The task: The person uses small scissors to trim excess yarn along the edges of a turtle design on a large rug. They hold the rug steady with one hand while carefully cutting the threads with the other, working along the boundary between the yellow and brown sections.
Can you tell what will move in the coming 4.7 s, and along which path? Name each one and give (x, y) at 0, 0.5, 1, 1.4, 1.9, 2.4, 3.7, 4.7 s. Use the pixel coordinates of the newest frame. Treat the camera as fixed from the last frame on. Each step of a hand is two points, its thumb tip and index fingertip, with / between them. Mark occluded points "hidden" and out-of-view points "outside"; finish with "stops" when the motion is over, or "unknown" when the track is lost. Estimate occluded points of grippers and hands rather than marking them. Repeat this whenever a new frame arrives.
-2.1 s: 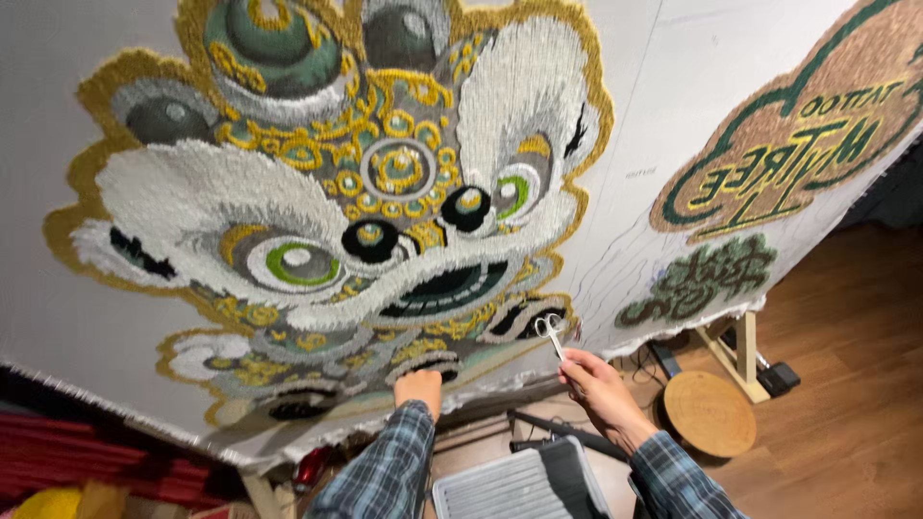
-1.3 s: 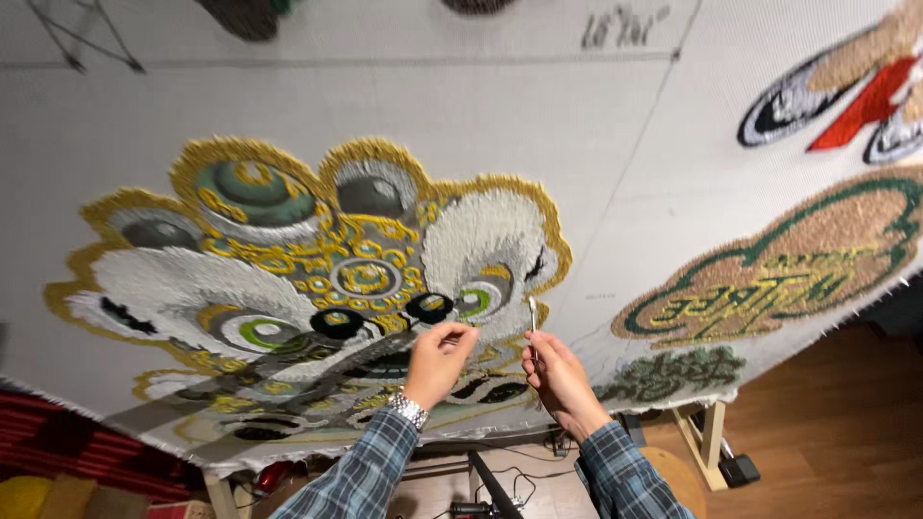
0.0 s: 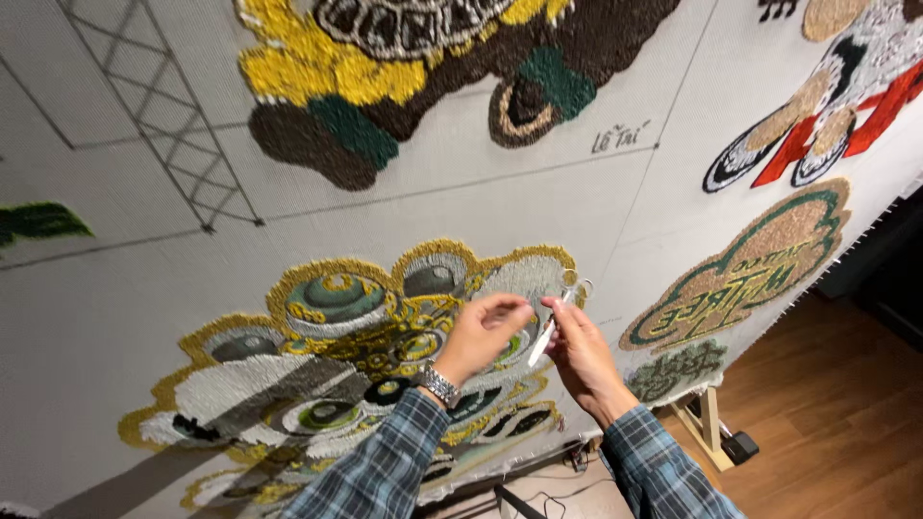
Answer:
small silver scissors: (552, 323) (582, 288) (569, 269) (554, 236) (562, 195) (655, 167) outside outside
left hand: (525, 312)/(529, 306) (537, 303)/(538, 297) (526, 284)/(519, 274) (521, 254)/(515, 245) (522, 216)/(516, 210) (542, 189)/(530, 156) outside outside
right hand: (560, 305)/(542, 303) (557, 296)/(545, 292) (542, 281)/(533, 280) (534, 252)/(529, 242) (546, 208)/(537, 205) (632, 171)/(620, 167) outside outside

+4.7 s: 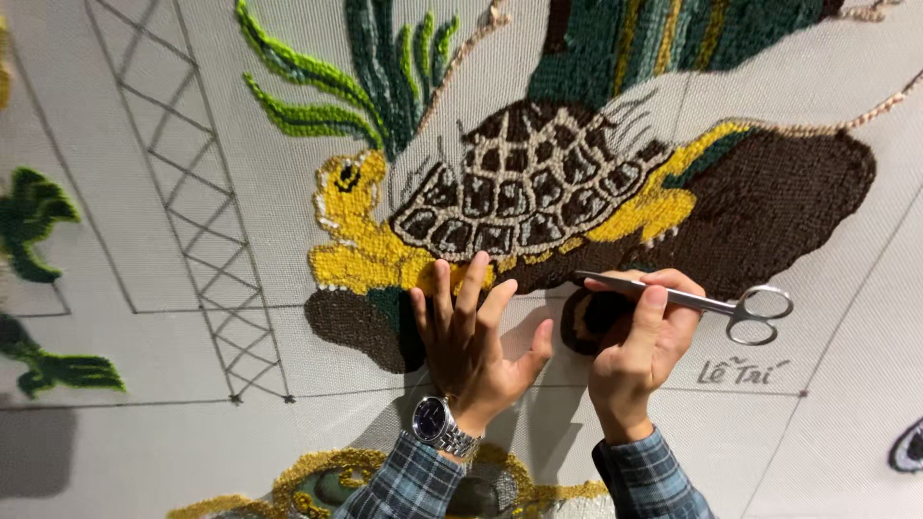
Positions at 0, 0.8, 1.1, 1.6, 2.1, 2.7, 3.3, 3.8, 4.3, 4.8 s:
small silver scissors: (689, 300) (702, 262) (693, 259) (690, 259) (669, 274) (575, 315) (574, 326) (556, 321) (564, 322) (562, 312)
left hand: (546, 320)/(510, 283) (477, 302)/(409, 230) (477, 318)/(407, 234) (475, 323)/(397, 238) (519, 307)/(499, 236) (512, 294)/(499, 229) stops
right hand: (659, 287)/(649, 275) (676, 253)/(666, 243) (664, 254)/(657, 245) (657, 255)/(650, 244) (618, 271)/(617, 256) (536, 296)/(535, 287) (535, 297)/(535, 290) (525, 293)/(521, 280) (529, 295)/(531, 289) (529, 289)/(530, 282)

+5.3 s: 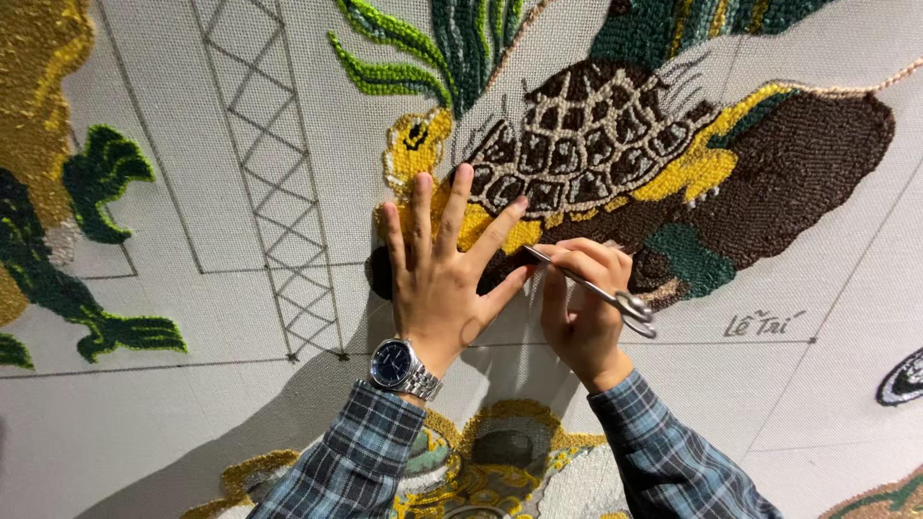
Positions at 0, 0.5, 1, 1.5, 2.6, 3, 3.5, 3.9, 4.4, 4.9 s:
small silver scissors: (591, 288) (592, 293) (594, 295) (591, 293) (582, 289) (593, 292) (595, 292) (589, 286) (613, 287) (601, 275)

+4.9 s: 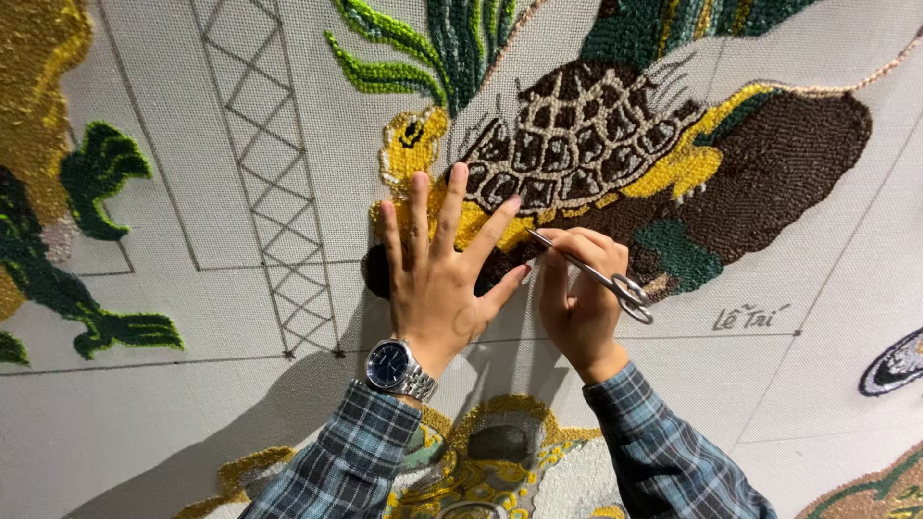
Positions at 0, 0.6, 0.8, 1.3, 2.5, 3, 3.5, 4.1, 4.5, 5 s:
small silver scissors: (593, 274) (599, 270) (588, 268) (591, 272) (602, 276) (606, 278) (612, 280) (597, 281) stops

